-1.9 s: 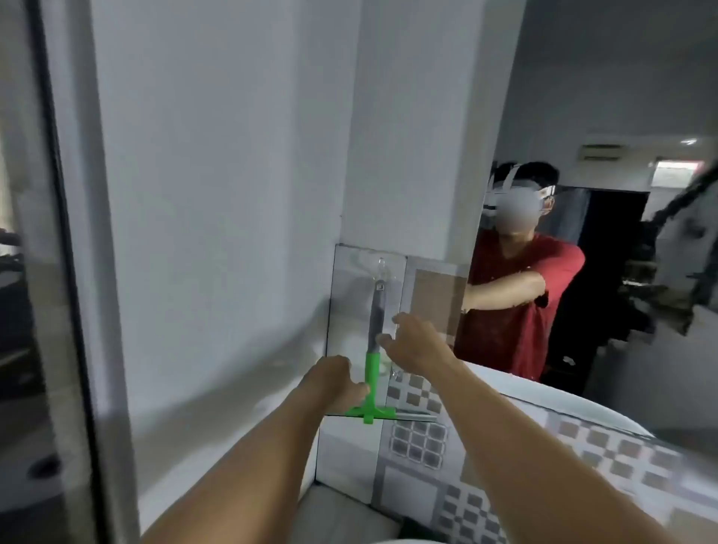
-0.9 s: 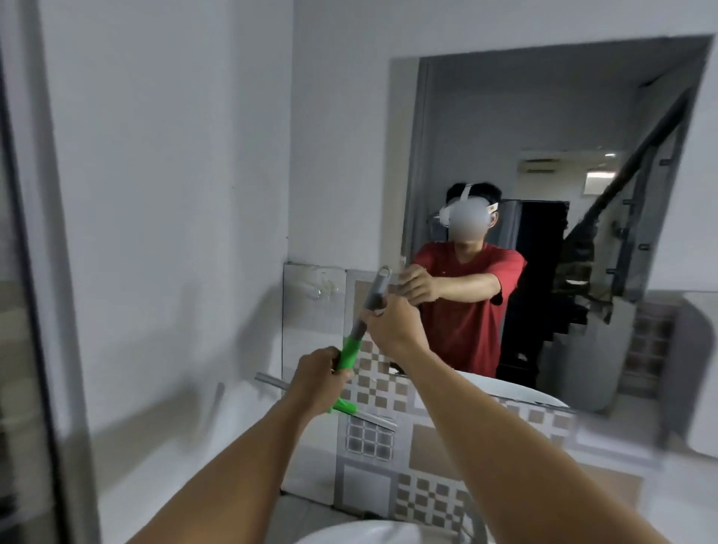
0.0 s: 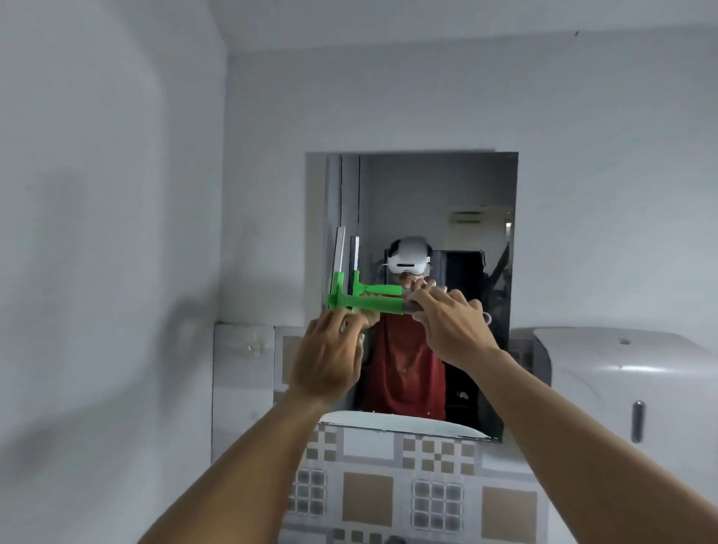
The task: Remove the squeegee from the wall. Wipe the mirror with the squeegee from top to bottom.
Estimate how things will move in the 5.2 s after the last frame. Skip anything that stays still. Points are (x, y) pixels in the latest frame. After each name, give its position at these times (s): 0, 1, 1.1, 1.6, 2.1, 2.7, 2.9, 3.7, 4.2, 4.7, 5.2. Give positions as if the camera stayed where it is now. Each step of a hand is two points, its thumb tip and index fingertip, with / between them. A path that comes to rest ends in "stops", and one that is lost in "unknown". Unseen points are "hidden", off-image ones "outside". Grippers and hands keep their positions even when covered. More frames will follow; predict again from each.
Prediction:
green and gray squeegee: (379, 303) (365, 219) (376, 220) (422, 220) (460, 225) (460, 274) (434, 284) (388, 284) (434, 289) (455, 314) (438, 361)
left hand: (357, 333)/(361, 325) (363, 335)/(369, 295) (362, 335)/(367, 295) (362, 335)/(368, 296) (361, 336)/(367, 294) (357, 348)/(361, 312) (348, 363)/(357, 320) (345, 375)/(346, 335) (345, 306)/(346, 288) (349, 267)/(362, 230) (343, 268)/(360, 233)
right hand: (417, 312)/(412, 298) (406, 225)/(379, 203) (417, 228)/(390, 205) (460, 234)/(439, 210) (480, 254)/(482, 227) (455, 317)/(475, 271) (418, 317)/(449, 283) (426, 316)/(404, 275) (484, 323)/(456, 278) (463, 366)/(469, 317) (417, 407)/(448, 370)

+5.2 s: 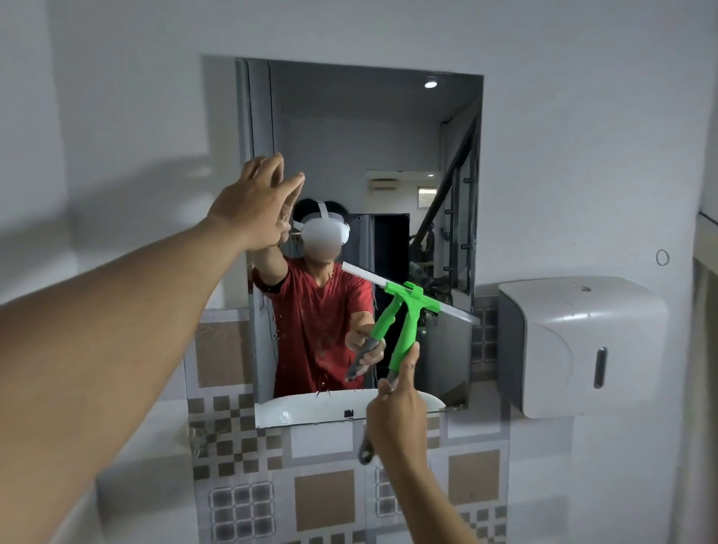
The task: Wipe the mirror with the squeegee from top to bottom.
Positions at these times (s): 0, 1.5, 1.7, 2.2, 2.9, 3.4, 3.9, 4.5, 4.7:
green and gray squeegee: (407, 333) (381, 339) (392, 343) (401, 380) (309, 400) (328, 419) (407, 402) (430, 428) (426, 438)
left hand: (274, 225)/(295, 177) (298, 268)/(297, 225) (301, 282)/(301, 238) (296, 278)/(300, 235) (295, 282)/(295, 239) (289, 283)/(291, 253) (312, 326)/(313, 284) (331, 343)/(340, 296) (331, 343)/(339, 296)
right hand: (386, 392)/(420, 342) (432, 369)/(399, 326) (440, 393)/(415, 339) (393, 455)/(416, 387) (289, 469)/(326, 405) (370, 450)/(340, 403) (462, 430)/(425, 388) (459, 498)/(453, 431) (445, 513)/(450, 444)

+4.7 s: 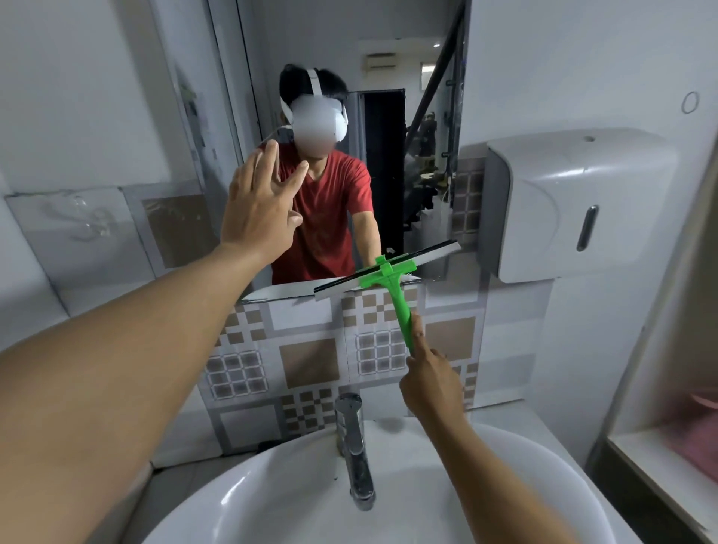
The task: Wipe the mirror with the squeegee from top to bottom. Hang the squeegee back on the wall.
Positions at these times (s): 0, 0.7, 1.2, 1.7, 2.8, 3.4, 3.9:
green and gray squeegee: (401, 306) (415, 354) (477, 363) (483, 357) (168, 392) (121, 341) (122, 335)
left hand: (297, 216)/(300, 161) (303, 237)/(307, 173) (373, 289)/(372, 235) (435, 384)/(473, 350) (169, 337)/(160, 303) (109, 305)/(88, 270) (112, 289)/(93, 262)
right hand: (416, 367)/(422, 310) (430, 418)/(432, 352) (527, 427)/(515, 397) (562, 359)/(532, 350) (169, 250)/(177, 211) (94, 248)/(85, 217) (108, 252)/(96, 225)

